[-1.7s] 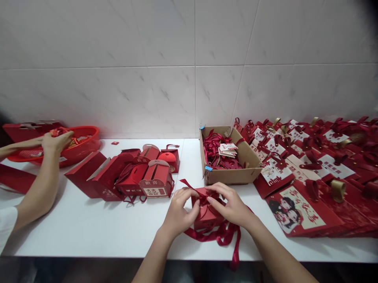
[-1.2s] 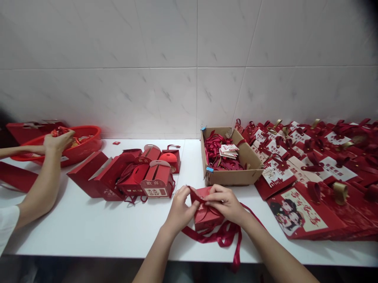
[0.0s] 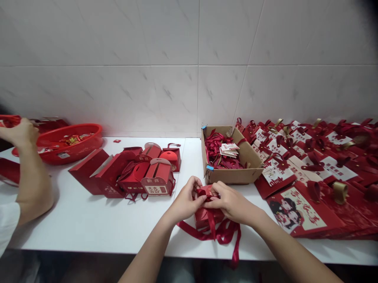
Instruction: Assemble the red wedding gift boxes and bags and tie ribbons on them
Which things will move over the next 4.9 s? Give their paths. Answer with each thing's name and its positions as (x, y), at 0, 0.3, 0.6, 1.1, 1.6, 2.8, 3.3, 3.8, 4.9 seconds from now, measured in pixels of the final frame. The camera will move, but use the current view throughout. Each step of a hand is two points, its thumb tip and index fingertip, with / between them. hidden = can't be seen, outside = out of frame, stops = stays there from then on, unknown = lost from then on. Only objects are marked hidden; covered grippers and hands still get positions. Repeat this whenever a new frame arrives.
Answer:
left hand: (207, 196)/(202, 189) (209, 195)/(201, 189) (207, 199)/(201, 190) (203, 202)/(202, 192) (208, 200)/(202, 190) (199, 202)/(207, 208) (191, 201)/(204, 205) (200, 189)/(201, 190) (201, 196)/(204, 194)
right hand: (213, 202)/(202, 206) (214, 199)/(205, 205) (215, 198)/(213, 203) (217, 200)/(202, 199) (215, 201)/(207, 199) (206, 188)/(208, 195) (205, 192)/(204, 197) (210, 195)/(206, 189) (217, 194)/(211, 190)

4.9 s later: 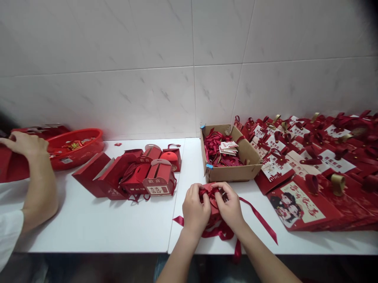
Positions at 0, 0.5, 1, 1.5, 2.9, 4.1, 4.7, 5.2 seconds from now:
dark red satin bow ribbon: (210, 193) (210, 194) (210, 194) (210, 194) (213, 195) (218, 197) (213, 196) (214, 196)
left hand: (202, 194)/(204, 192) (201, 195)/(203, 198) (196, 195)/(199, 198) (200, 193)/(205, 192) (200, 199)/(199, 180) (213, 194)/(216, 196) (192, 187)/(193, 183) (201, 201)/(197, 217)
right hand: (217, 191)/(211, 188) (217, 192)/(215, 183) (221, 194)/(219, 186) (219, 193)/(217, 188) (225, 188)/(220, 182) (227, 189)/(223, 188) (226, 193)/(224, 187) (233, 206)/(233, 200)

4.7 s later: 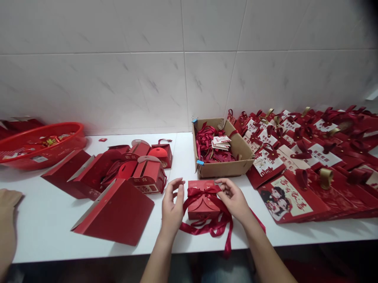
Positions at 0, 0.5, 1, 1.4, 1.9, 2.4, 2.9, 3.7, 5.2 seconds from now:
left hand: (181, 187)/(182, 181) (190, 202)/(185, 218) (205, 224)/(204, 235) (183, 223)/(184, 234) (203, 194)/(204, 191) (205, 192)/(205, 196) (201, 188)/(201, 188) (204, 189)/(193, 195) (194, 185)/(193, 191)
right hand: (217, 191)/(215, 184) (223, 205)/(224, 198) (219, 216)/(226, 211) (227, 224)/(226, 209) (228, 201)/(227, 217) (212, 221)/(218, 237) (237, 204)/(228, 216) (219, 175)/(222, 191) (235, 185)/(227, 182)

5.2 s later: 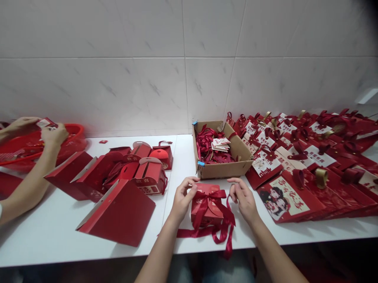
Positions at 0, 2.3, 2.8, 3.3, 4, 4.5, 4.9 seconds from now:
red wedge-shaped paper gift bag: (121, 213) (121, 213) (121, 213) (113, 220) (168, 203) (182, 147) (182, 147)
red gift box with arched ends and cord handle: (150, 176) (150, 176) (150, 176) (150, 176) (150, 176) (147, 177) (148, 201)

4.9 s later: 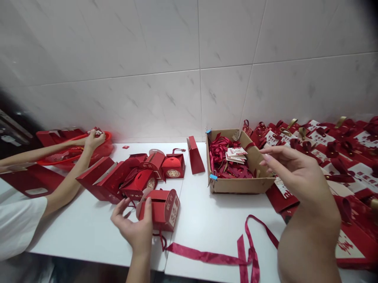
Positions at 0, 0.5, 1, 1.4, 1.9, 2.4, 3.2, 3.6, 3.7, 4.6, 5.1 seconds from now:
red gift box with arched ends and cord handle: (159, 209) (178, 202) (194, 208) (195, 205) (192, 200) (190, 200) (195, 216) (195, 215) (200, 218) (216, 227) (184, 214)
red wrapped candies: hidden hidden hidden hidden hidden hidden (192, 211) (193, 213) (197, 222) (209, 229) hidden
left hand: (151, 198)/(127, 195) (164, 193)/(168, 199) (186, 188)/(185, 188) (190, 194)/(184, 184) (183, 201)/(171, 189) (173, 206)/(176, 196) (180, 230)/(188, 247) (178, 231)/(186, 240) (176, 228)/(175, 210) (186, 227)/(186, 230) (174, 209)/(179, 200)
right hand: (264, 156)/(260, 154) (253, 161)/(248, 159) (247, 161)/(242, 160) (236, 175)/(233, 179) (195, 193)/(204, 205) (207, 197)/(200, 191) (209, 221)/(202, 190) (206, 211)/(206, 200) (213, 213)/(210, 202) (238, 257)/(231, 208) (191, 225)/(169, 206)

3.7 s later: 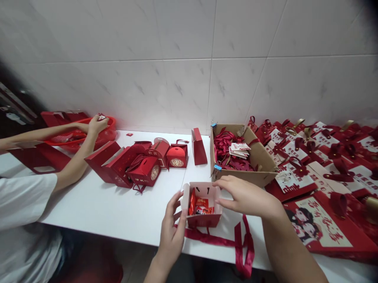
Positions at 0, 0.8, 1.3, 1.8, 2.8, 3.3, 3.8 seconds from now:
red gift box with arched ends and cord handle: (201, 204) (216, 215) (184, 202) (141, 208) (124, 191) (131, 186) (144, 179)
red wrapped candies: (201, 206) (211, 213) hidden hidden (122, 211) (128, 209) (139, 206)
left hand: (181, 209)/(180, 194) (190, 210)/(189, 212) (177, 194)/(182, 187) unknown
right hand: (217, 199)/(213, 190) (236, 239)/(233, 196) (195, 208)/(176, 189) (155, 203)/(126, 196) (120, 197)/(103, 195) (118, 204)/(112, 200) (136, 202)/(131, 196)

